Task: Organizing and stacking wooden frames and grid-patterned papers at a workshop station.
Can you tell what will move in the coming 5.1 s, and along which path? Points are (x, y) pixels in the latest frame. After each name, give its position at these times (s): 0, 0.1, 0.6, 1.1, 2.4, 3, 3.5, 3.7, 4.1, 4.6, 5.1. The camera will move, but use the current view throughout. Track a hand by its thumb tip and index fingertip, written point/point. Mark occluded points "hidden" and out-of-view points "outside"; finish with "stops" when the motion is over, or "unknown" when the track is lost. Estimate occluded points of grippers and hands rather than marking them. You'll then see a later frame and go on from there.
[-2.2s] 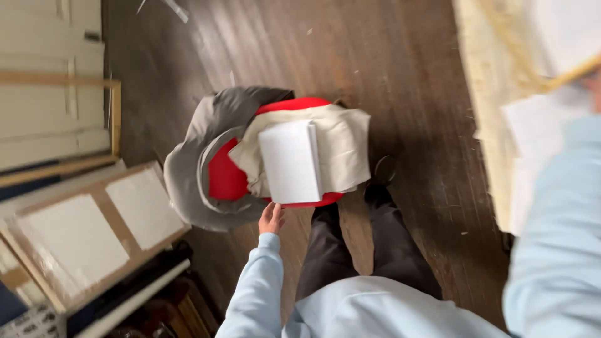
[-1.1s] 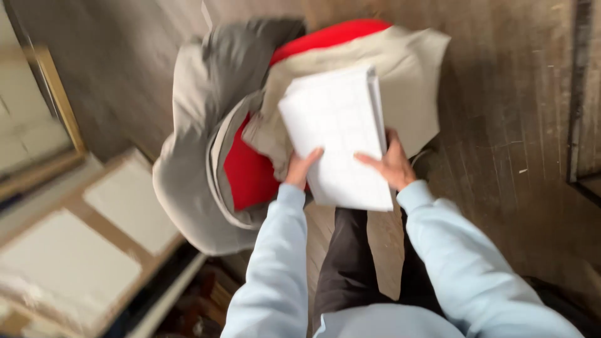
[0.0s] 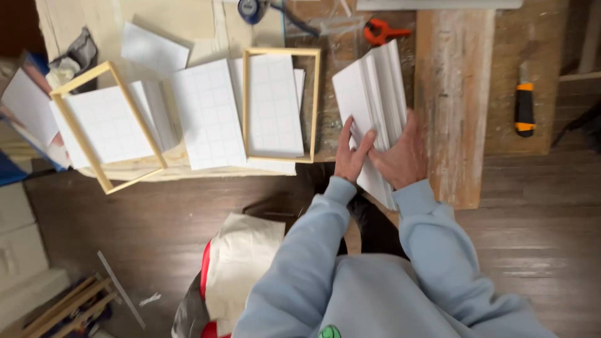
stack of white grid boards: (374, 111) (369, 106) (352, 100) (354, 100) (358, 100) (360, 100) (386, 116) (389, 109) (398, 117) (392, 114) (386, 114)
left hand: (372, 138)/(350, 120) (368, 129)/(346, 112) (352, 122)/(336, 104) (352, 112)/(330, 93) (359, 112)/(334, 108) (344, 110)/(340, 111) (343, 119)/(344, 108) (344, 128)/(340, 98) (348, 128)/(336, 82) (358, 132)/(329, 81) (360, 132)/(327, 89)
right hand: (366, 146)/(410, 114) (358, 135)/(402, 105) (346, 133)/(379, 94) (359, 133)/(374, 101) (350, 135)/(373, 88) (346, 129)/(388, 93) (420, 138)/(439, 103) (419, 147)/(429, 108) (427, 102)/(417, 96) (420, 98)/(416, 92) (406, 147)/(436, 82)

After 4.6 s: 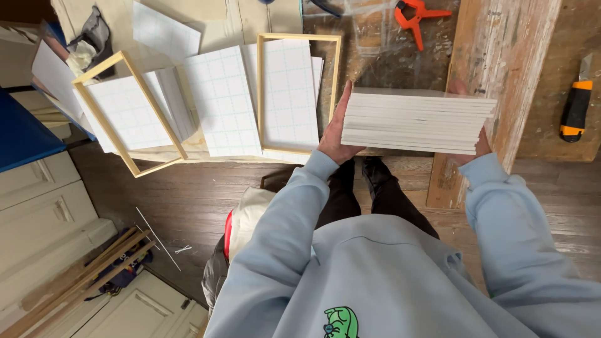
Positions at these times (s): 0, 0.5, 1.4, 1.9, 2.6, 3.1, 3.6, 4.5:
stack of white grid boards: (415, 122) (408, 123) (408, 122) (410, 119) (414, 124) (403, 124) (405, 123) (410, 123)
left hand: (376, 139)/(348, 82) (377, 138)/(345, 86) (377, 132)/(357, 92) (366, 125)/(350, 90) (368, 125)/(348, 91) (364, 128)/(350, 99) (365, 125)/(348, 96) (366, 122)/(353, 94)
right hand: (450, 102)/(449, 90) (423, 171)/(465, 116) (445, 167)/(532, 102) (426, 144)/(439, 119) (431, 135)/(462, 98) (416, 146)/(418, 133) (445, 139)/(432, 127) (459, 121)/(463, 108)

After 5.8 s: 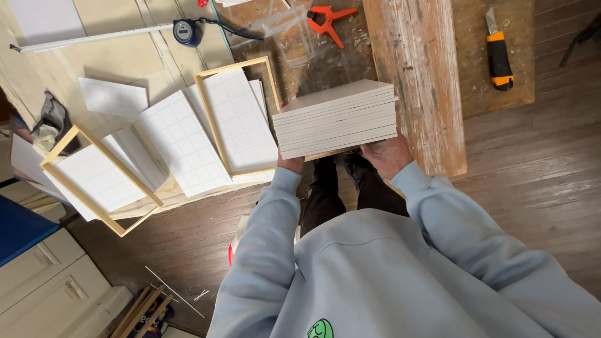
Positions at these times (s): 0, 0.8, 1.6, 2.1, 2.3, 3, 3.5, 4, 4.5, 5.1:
stack of white grid boards: (335, 119) (336, 119) (338, 121) (336, 122) (337, 121) (289, 185) (288, 260) (272, 267) (277, 267) (255, 275)
light wooden frame: (100, 180) (100, 180) (100, 180) (100, 180) (100, 180) (100, 180) hidden hidden hidden (125, 172)
left hand: (286, 141)/(292, 136) (300, 144)/(295, 136) (303, 143)/(300, 135) (303, 138)/(292, 122) (302, 133)/(285, 108) (265, 236)/(252, 212) (289, 280)/(292, 273) (271, 284)/(277, 276) (272, 282)/(273, 287) (245, 257)/(241, 255)
right hand: (364, 144)/(372, 126) (373, 119)/(376, 90) (376, 112)/(375, 84) (372, 115)/(368, 87) (372, 108)/(367, 86) (328, 197)/(314, 161) (282, 268)/(278, 247) (268, 266)/(267, 250) (256, 267)/(253, 257) (173, 199)/(177, 195)

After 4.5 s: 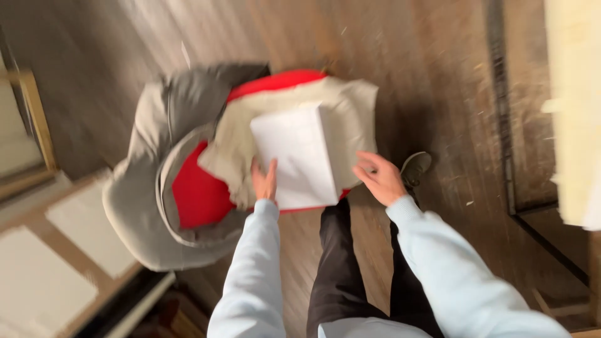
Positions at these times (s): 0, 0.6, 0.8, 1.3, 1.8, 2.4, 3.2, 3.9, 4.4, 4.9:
stack of white grid boards: (294, 158) (290, 138) stops
left hand: (275, 160)/(255, 156) (404, 166)/(382, 144) (402, 157)/(382, 137) (396, 105)/(379, 97) (578, 99)/(568, 84) outside (559, 35)/outside (583, 77)/outside outside outside
right hand: (356, 169)/(360, 153) outside outside outside unknown

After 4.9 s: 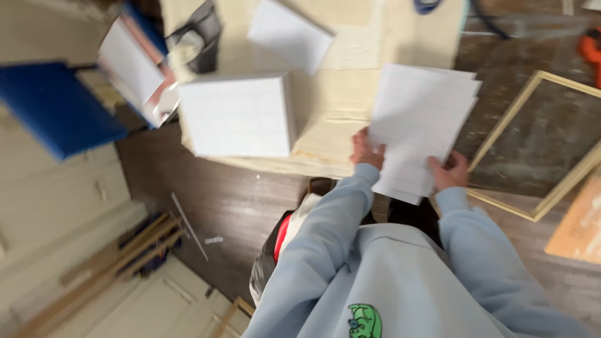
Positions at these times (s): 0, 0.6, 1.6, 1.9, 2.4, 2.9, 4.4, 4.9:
thick stack of grid boards: (237, 116) (237, 116) (238, 107) (242, 113) (284, 113) (263, 136) (267, 135) (263, 138)
thin stack of grid sheets: (420, 130) (232, 111) (218, 116) (220, 134) (256, 146) (242, 163) (242, 165) (237, 168)
few loose grid sheets: (427, 133) (241, 111) (225, 117) (227, 132) hidden hidden hidden hidden
left hand: (386, 147)/(367, 127) (288, 140)/(270, 146) (243, 136)/(259, 134) (247, 155)/(260, 144) (293, 148)/(298, 128) (273, 152)/(261, 145) (296, 158)/(271, 130) (298, 157)/(273, 128)
right hand: (432, 157)/(450, 149) (256, 87)/(241, 64) (217, 89)/(232, 66) (229, 126)/(227, 78) (262, 159)/(242, 87) (274, 174)/(250, 115) (305, 128)/(297, 116) (299, 141)/(284, 122)

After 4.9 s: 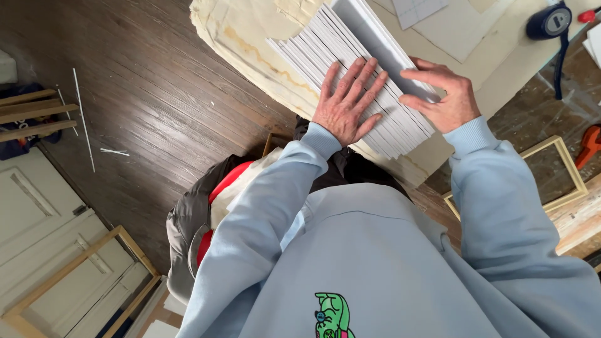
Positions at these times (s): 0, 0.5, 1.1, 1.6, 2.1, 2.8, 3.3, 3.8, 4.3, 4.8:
left hand: (381, 117)/(385, 72) (379, 118)/(381, 77) (373, 122)/(375, 89) (368, 123)/(373, 91) (371, 124)/(374, 93) (370, 124)/(369, 98) (369, 124)/(365, 104) (368, 124)/(368, 98) (348, 140)/(364, 101) (348, 138)/(365, 101)
right hand: (401, 102)/(405, 73) (416, 90)/(407, 75) (398, 109)/(395, 86) (402, 110)/(393, 96) (398, 117)/(393, 98) (396, 121)/(392, 104) (390, 130)/(389, 110) (395, 123)/(388, 108) (402, 117)/(391, 106) (396, 123)/(388, 115)

